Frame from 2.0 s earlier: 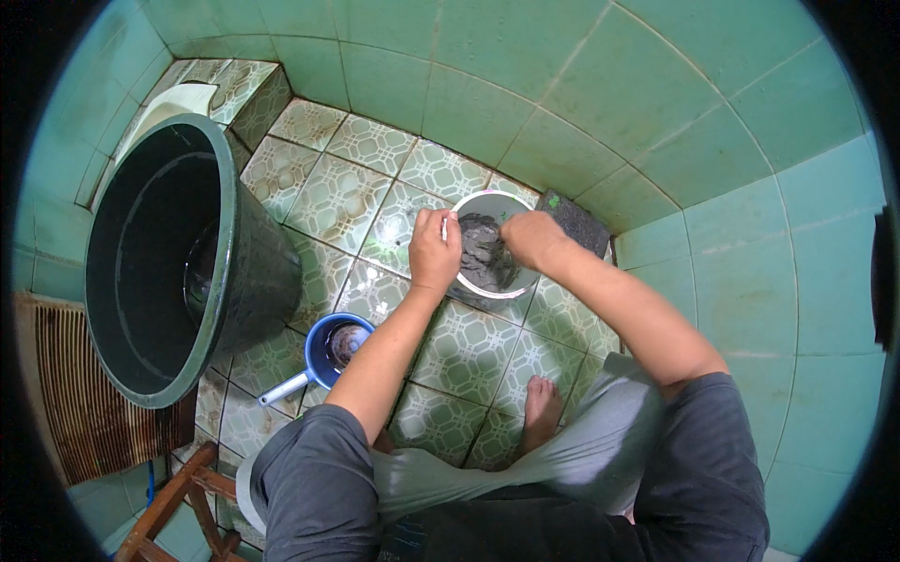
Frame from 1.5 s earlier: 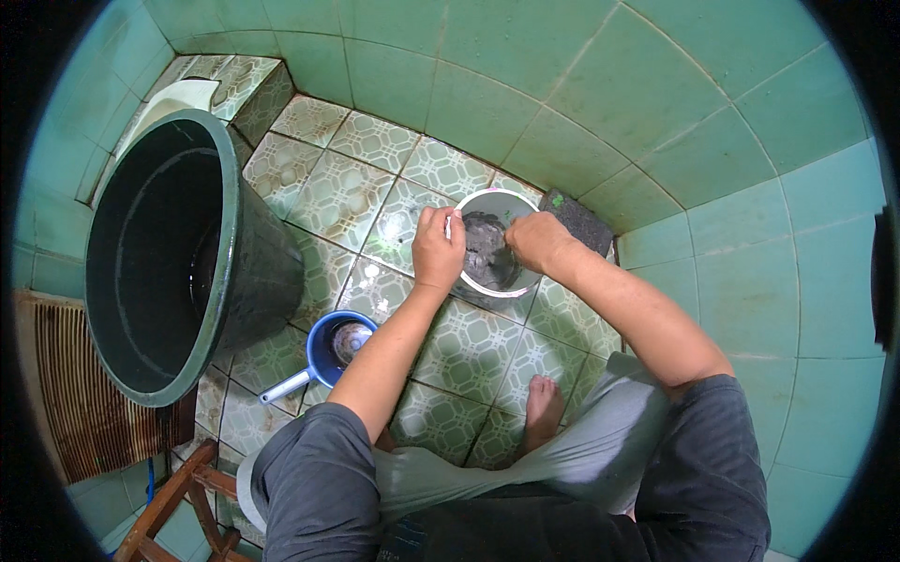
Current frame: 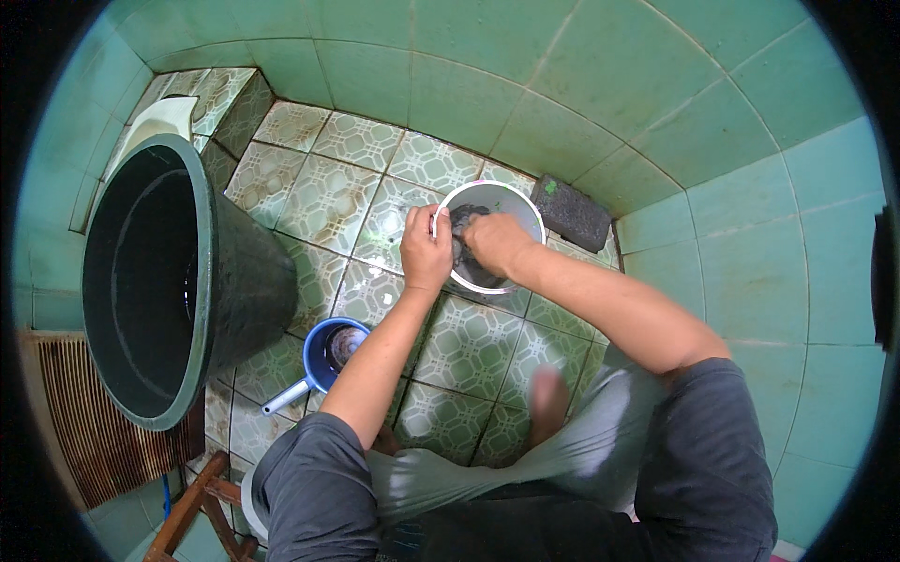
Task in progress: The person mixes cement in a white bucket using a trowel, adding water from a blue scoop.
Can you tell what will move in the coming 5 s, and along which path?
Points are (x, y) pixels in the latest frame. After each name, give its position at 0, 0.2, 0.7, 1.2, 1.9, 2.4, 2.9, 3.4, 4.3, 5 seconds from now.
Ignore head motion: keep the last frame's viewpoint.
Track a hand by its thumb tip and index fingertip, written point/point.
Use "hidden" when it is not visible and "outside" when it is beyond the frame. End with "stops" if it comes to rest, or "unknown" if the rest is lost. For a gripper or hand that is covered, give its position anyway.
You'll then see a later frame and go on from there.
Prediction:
small cement trowel: (465, 242) (475, 235) (479, 218) (484, 222) (496, 248) (497, 237) (492, 236) (497, 231) (472, 242) (493, 252)
right hand: (481, 243)/(479, 241) (501, 241)/(495, 239) (493, 221)/(493, 218) (502, 227)/(500, 226) (514, 246)/(503, 242) (499, 235)/(508, 231) (509, 239)/(508, 237) (512, 232)/(514, 230) (488, 243)/(489, 242) (507, 246)/(507, 243)

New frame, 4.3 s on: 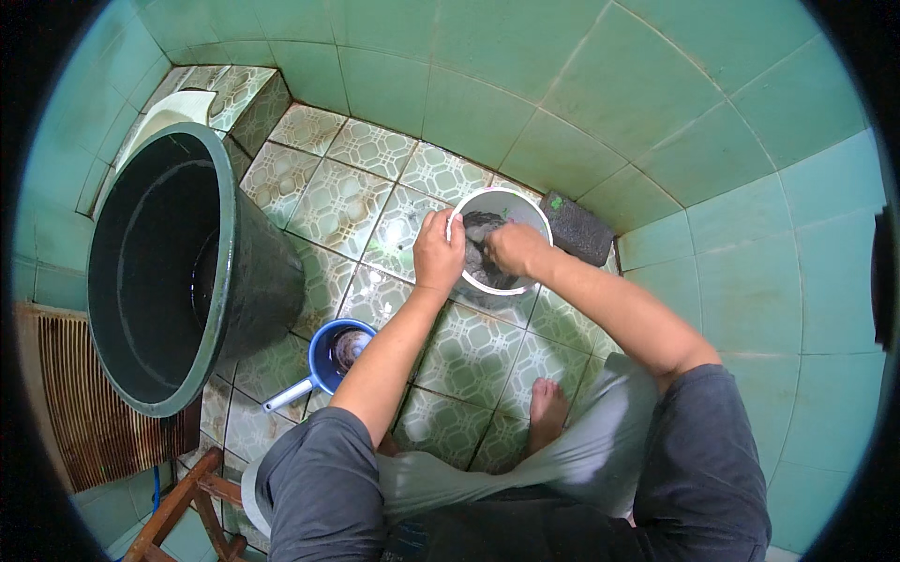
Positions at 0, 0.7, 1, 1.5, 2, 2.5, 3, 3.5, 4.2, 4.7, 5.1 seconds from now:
small white bucket: (499, 243) (504, 255) (506, 257) (480, 245) (486, 258) (482, 254) (483, 251) stops
small cement trowel: (482, 251) (502, 263) (506, 283) (496, 224) (482, 237) (464, 269) (459, 251) (464, 251) (469, 232) (473, 234) (458, 247)
left hand: (459, 218)/(455, 214) (467, 221)/(462, 220) (467, 222)/(462, 219) (457, 202)/(454, 193) (463, 213)/(460, 204) (451, 207)/(447, 203) (451, 209)/(444, 207) (441, 205)/(440, 213) stops
right hand: (498, 253)/(499, 253) (516, 257)/(516, 255) (515, 277)/(526, 282) (511, 246)/(512, 239) (495, 246)/(494, 240) (487, 270)/(486, 269) (482, 259)/(481, 257) (485, 262)/(485, 260) (487, 243)/(487, 243) (490, 239)/(493, 237) (480, 259)/(472, 257)

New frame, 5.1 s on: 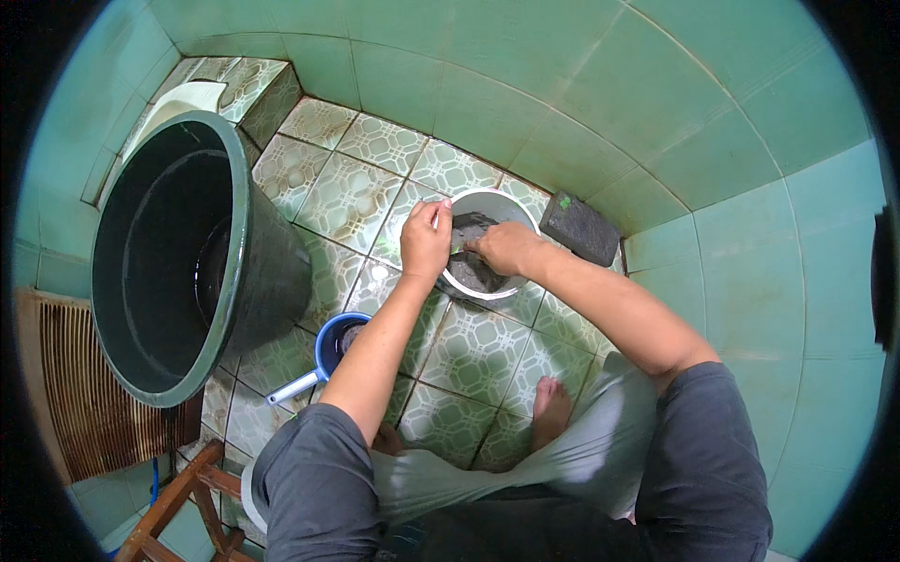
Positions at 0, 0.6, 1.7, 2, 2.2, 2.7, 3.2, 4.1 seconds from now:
small white bucket: (488, 246) (490, 251) (501, 259) (507, 265) (504, 268) (498, 272) (508, 268) (516, 264)
small cement trowel: (465, 246) (501, 257) (490, 287) (488, 284) (493, 277) (491, 265) (488, 293) (499, 273)
left hand: (448, 205)/(444, 209) (455, 207)/(449, 211) (457, 231)/(452, 235) (464, 233)/(458, 236) (462, 234)/(457, 235) (454, 238)/(449, 238) (464, 241)/(458, 245) (479, 229)/(473, 229)
right hand: (487, 259)/(480, 256) (513, 245)/(514, 247) (493, 293)/(499, 293) (493, 274)/(494, 276) (488, 270)/(494, 273) (511, 279)/(510, 276) (499, 308)/(501, 302) (496, 276)/(498, 266)

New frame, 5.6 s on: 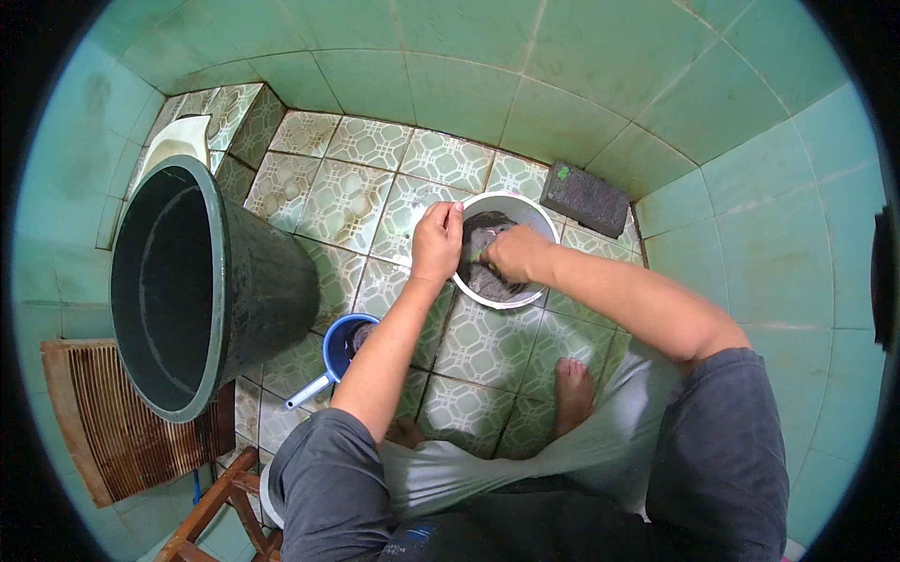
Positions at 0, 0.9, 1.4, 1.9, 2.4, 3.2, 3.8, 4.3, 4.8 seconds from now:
small cement trowel: (484, 254) (493, 234) (487, 237) (494, 253) (500, 272) (498, 238) (518, 259) (518, 262) (507, 262)
right hand: (503, 263)/(500, 261) (504, 237)/(508, 237) (505, 243)/(507, 241) (512, 259)/(511, 254) (514, 272)/(516, 270) (514, 239)/(515, 240) (539, 265)/(544, 273) (535, 265)/(536, 260) (508, 272)/(511, 262)

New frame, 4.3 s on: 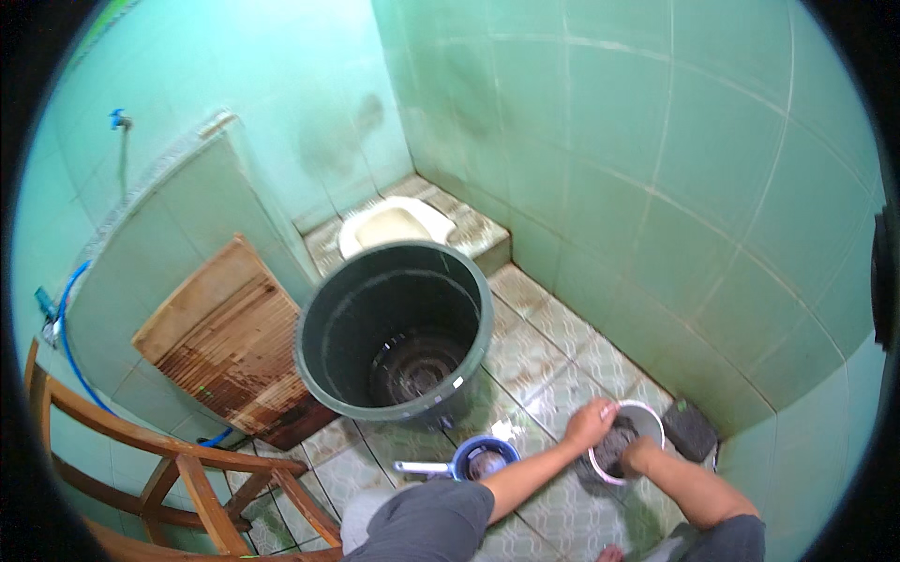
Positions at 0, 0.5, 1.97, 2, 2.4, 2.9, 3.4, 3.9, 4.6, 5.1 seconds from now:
small cement trowel: (620, 462) (609, 462) (618, 449) (612, 448) (616, 442) (591, 451) (616, 434) (594, 448) (596, 450) (606, 441)
right hand: (632, 468)/(633, 466) (607, 469)/(611, 463) (625, 455)/(628, 454) (620, 457)/(622, 455) (629, 454)/(630, 450) (606, 453)/(608, 453) (630, 441)/(629, 441) (609, 456)/(609, 457) (599, 454)/(604, 453) (617, 450)/(616, 448)

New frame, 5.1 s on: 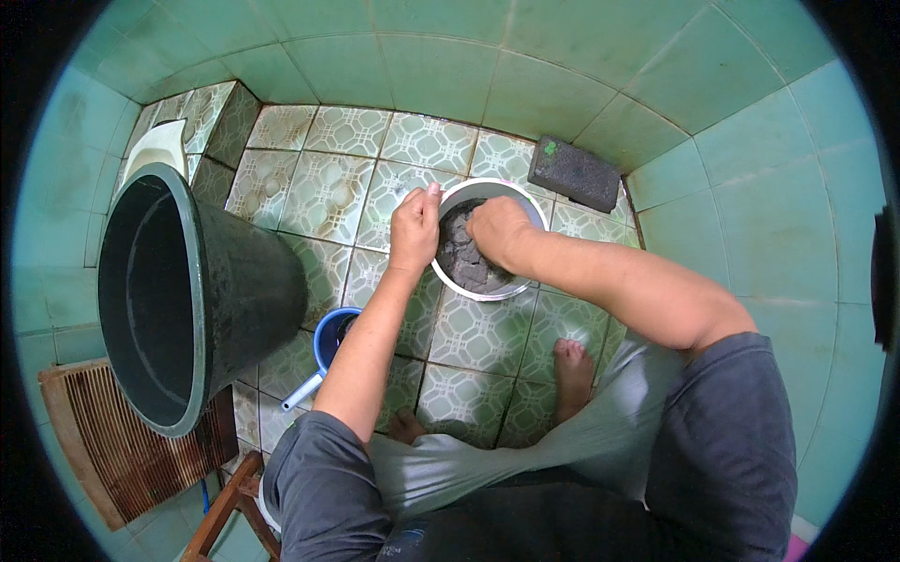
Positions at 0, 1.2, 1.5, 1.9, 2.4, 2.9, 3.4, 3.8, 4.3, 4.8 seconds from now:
small white bucket: (487, 240) (489, 239) (491, 239) (492, 240) (494, 238) (490, 235) (493, 237) (496, 237) (495, 238) (506, 268)
small cement trowel: (470, 232) (473, 253) (472, 226) (481, 251) (480, 217) (505, 220) (499, 243) (474, 260) (487, 229) (500, 251)
left hand: (434, 186)/(438, 201) (442, 210)/(443, 201) (448, 208)/(449, 200) (448, 207)/(447, 197) (452, 204)/(452, 195) (449, 201)/(446, 193) (446, 201)/(444, 198) (449, 200)/(447, 197) (450, 202)/(450, 200) (460, 229)/(458, 224)
right hand: (490, 237)/(489, 234) (494, 249)/(494, 249) (490, 228)/(488, 227) (503, 256)/(501, 254) (495, 221)/(493, 217) (522, 221)/(521, 217) (515, 247)/(509, 242) (494, 261)/(493, 258) (507, 230)/(510, 227) (530, 273)/(523, 265)

